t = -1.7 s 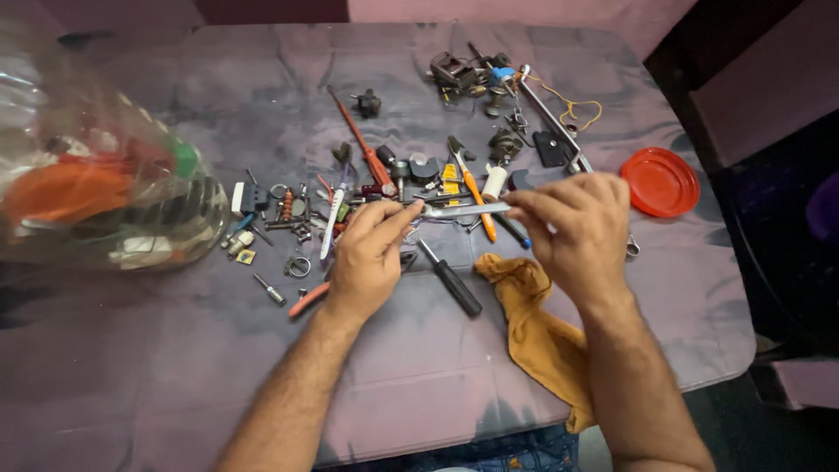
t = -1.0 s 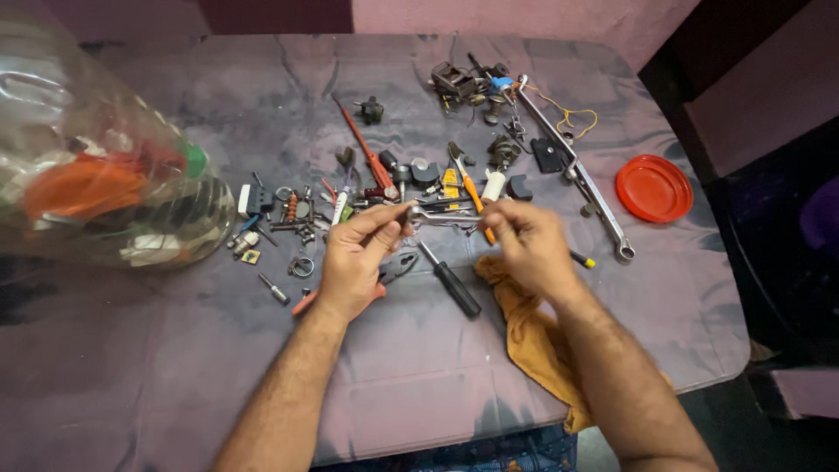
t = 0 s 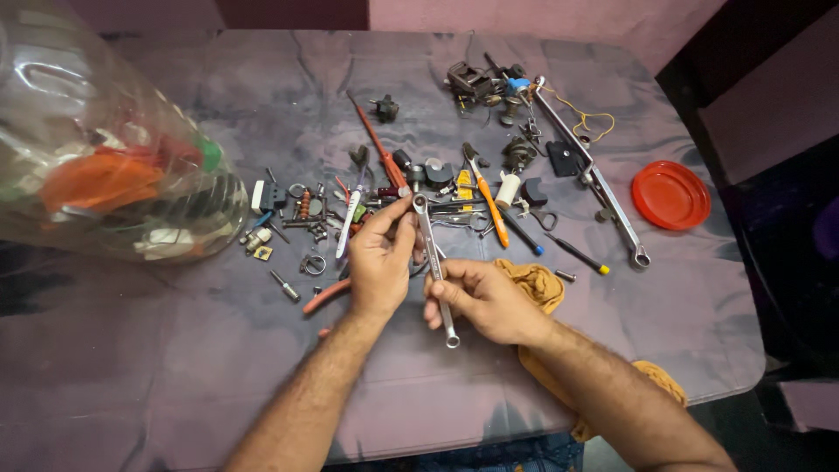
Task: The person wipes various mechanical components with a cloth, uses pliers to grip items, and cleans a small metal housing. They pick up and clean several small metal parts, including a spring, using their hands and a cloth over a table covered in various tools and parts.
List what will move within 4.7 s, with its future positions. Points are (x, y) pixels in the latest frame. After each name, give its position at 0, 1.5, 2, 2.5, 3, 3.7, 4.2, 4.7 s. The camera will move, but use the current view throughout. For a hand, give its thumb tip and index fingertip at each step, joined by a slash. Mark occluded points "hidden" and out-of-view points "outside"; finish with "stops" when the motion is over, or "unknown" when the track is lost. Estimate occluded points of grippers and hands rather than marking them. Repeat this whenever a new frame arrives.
small silver ring spanner: (437, 271) (470, 241) (480, 236) (473, 244) (455, 253) (478, 241) stops
short metal shaft with nuts: (418, 214) (424, 230) (424, 223) (415, 265) (414, 262) (429, 221) (435, 230) (431, 231)
left hand: (414, 220)/(418, 197) (411, 218)/(439, 208) (415, 224)/(430, 211) (428, 240)/(457, 219) (421, 233)/(447, 207) (420, 226)/(430, 203) (426, 238)/(437, 218) (424, 235)/(435, 224)
right hand: (435, 286)/(428, 297) (476, 242)/(486, 263) (487, 240)/(490, 250) (478, 248)/(483, 261) (462, 260)/(470, 294) (483, 246)/(499, 265) (491, 246)/(500, 244) (489, 245)/(496, 244)

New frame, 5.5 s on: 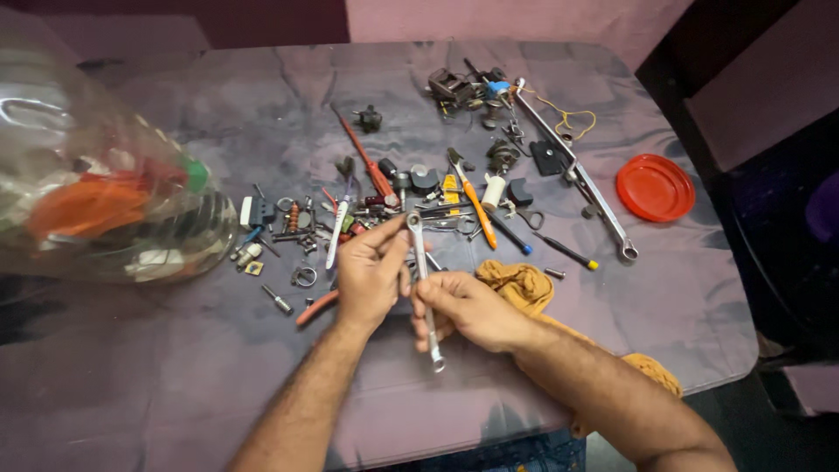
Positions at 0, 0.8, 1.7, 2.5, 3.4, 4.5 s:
small silver ring spanner: (426, 291) (447, 247) (441, 232) (441, 250) stops
short metal shaft with nuts: (412, 229) (425, 266) (398, 231) (424, 229) (443, 280) (488, 287)
yellow cloth: (537, 312) (537, 312) (537, 312) (543, 348) (482, 274) (506, 330)
left hand: (407, 234)/(415, 215) (420, 239)/(431, 221) (393, 221)/(392, 204) (418, 236)/(439, 215) (404, 246)/(466, 237) (478, 280)/(483, 279)
right hand: (423, 283)/(421, 311) (433, 266)/(432, 267) (464, 240)/(450, 217) (534, 285)/(532, 273) (463, 297)/(457, 264) (503, 291)/(499, 265)

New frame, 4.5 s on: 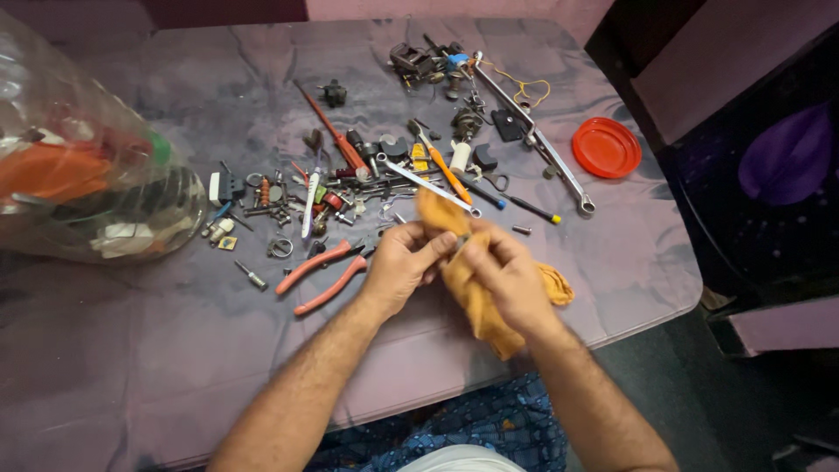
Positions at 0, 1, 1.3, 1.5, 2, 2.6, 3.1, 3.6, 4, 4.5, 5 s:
short metal shaft with nuts: (458, 244) hidden hidden hidden hidden (415, 192) (392, 214) (355, 201) (337, 194) (345, 197) (352, 202)
yellow cloth: (477, 282) (480, 282) (469, 293) (462, 293) (458, 302) (505, 289) (501, 304) stops
orange and white toothbrush: (440, 163) (440, 163) (440, 163) (440, 163) (440, 163) (440, 163) (434, 161) (437, 140) (387, 199) (395, 219) (399, 218)
left hand: (448, 238)/(452, 238) (436, 226)/(446, 233) (427, 228)/(443, 229) (424, 226)/(440, 240) (424, 233)/(443, 210) (407, 206)/(429, 197) (377, 198)/(396, 175) (301, 185)/(351, 162) (269, 185)/(331, 151) (277, 186)/(342, 157) (283, 186)/(351, 162)
right hand: (472, 245)/(466, 221) (475, 233)/(475, 217) (471, 240)/(466, 210) (457, 241)/(444, 208) (458, 260)/(434, 228) (522, 258)/(518, 224) (445, 177)/(455, 160) (458, 168)/(449, 145) (415, 205)/(414, 197) (421, 208)/(419, 205) (420, 203)/(421, 202)

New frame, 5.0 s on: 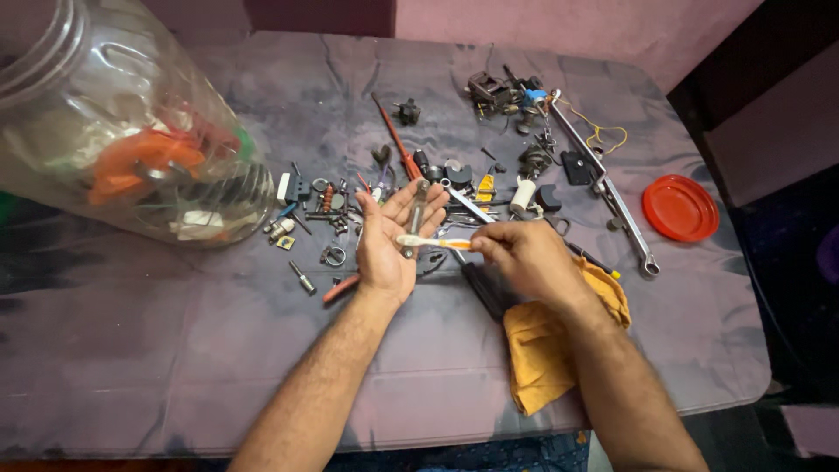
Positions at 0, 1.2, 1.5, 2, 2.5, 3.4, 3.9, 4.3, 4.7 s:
short metal shaft with nuts: (416, 219) (414, 195) (423, 197) outside hidden hidden hidden hidden hidden
orange and white toothbrush: (461, 244) (508, 188) (519, 176) (498, 197) (493, 200) stops
small white and metal valve with blue handle: (281, 227) (281, 227) (281, 227) (281, 227) (281, 227) (281, 227) (300, 216) (319, 206) (433, 217)
left hand: (356, 195)/(421, 180) (422, 204)/(421, 185) (419, 201)/(421, 193) outside (386, 291)/(384, 259) (531, 392)/(530, 380) (283, 219)/(285, 218) (336, 213)/(325, 199) (427, 222)/(425, 212)
right hand: (482, 231)/(482, 230) (522, 200)/(519, 200) (531, 187)/(535, 186) (517, 203)/(523, 197) (513, 203)/(518, 199) (507, 203)/(508, 197) (504, 208)/(505, 202) (502, 214)/(503, 205) (504, 219)/(504, 206)

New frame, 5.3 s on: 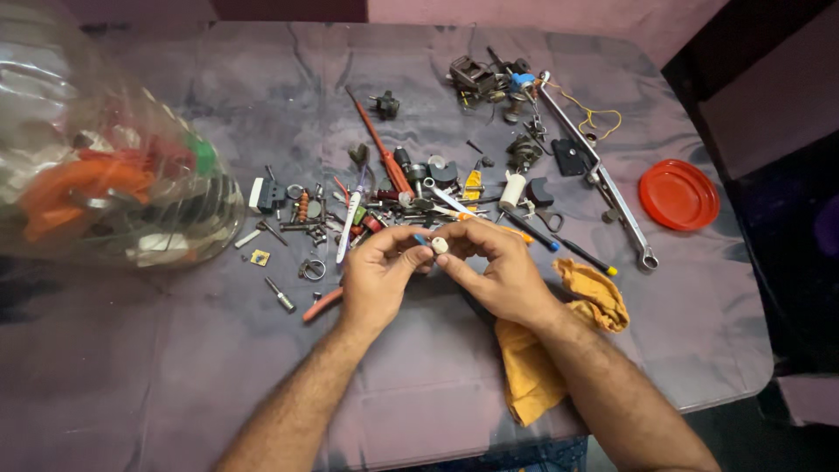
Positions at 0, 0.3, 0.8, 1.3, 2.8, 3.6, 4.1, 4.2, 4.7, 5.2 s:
small white and metal valve with blue handle: (435, 245) (433, 248) (435, 254) (444, 265) (424, 261) (438, 255) (444, 249) (442, 244) (424, 253) (429, 244)
left hand: (425, 248)/(426, 233) (427, 244)/(425, 233) (437, 252)/(436, 240) (448, 277)/(445, 255) (417, 249)/(399, 261) (418, 257)/(426, 235) (433, 260)/(423, 244) (433, 257)/(420, 238) (412, 244)/(421, 235) (417, 243)/(424, 227)
right hand: (439, 261)/(438, 237) (438, 253)/(437, 251) (438, 252)/(445, 280) (442, 257)/(442, 285) (429, 277)/(431, 256) (440, 274)/(438, 278) (444, 269)/(444, 255) (443, 264)/(441, 255) (430, 272)/(433, 242) (430, 259)/(433, 242)

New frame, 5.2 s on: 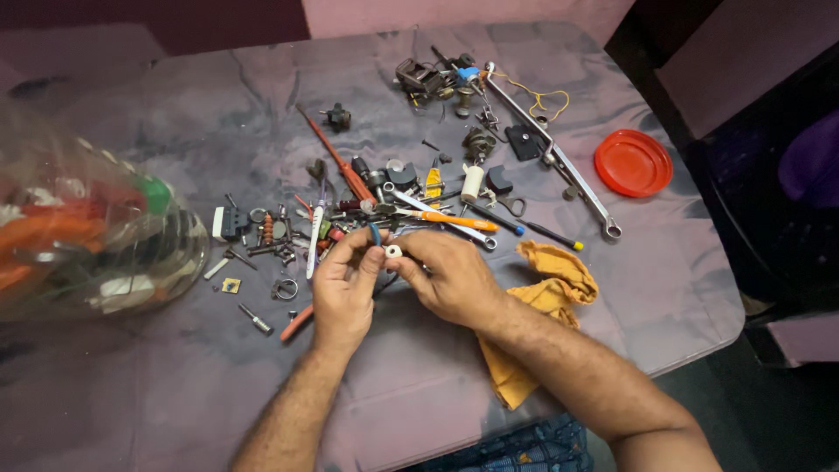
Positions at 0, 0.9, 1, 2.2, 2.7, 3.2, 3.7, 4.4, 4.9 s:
orange and white toothbrush: (443, 218) (443, 218) (443, 218) (428, 217) (415, 236) (411, 235) (408, 237) (426, 222) (425, 219)
small white and metal valve with blue handle: (391, 249) (355, 231) (355, 232) (347, 234) (341, 232) (346, 234) (349, 237) (358, 245) (358, 246)
left hand: (379, 250)/(384, 234) (348, 233)/(352, 220) (348, 232)/(353, 218) (344, 232)/(351, 224) (329, 233)/(337, 221) (332, 233)/(346, 224) (332, 237)/(347, 225) (343, 238)/(357, 228) (345, 243)/(360, 233)
right hand: (392, 265)/(393, 247) (484, 358)/(462, 349) (482, 414)/(461, 404) (421, 225)/(423, 206) (414, 242)/(401, 226) (416, 235)/(410, 232) (420, 227)/(415, 233) (434, 221)/(423, 220) (431, 218)/(423, 220)

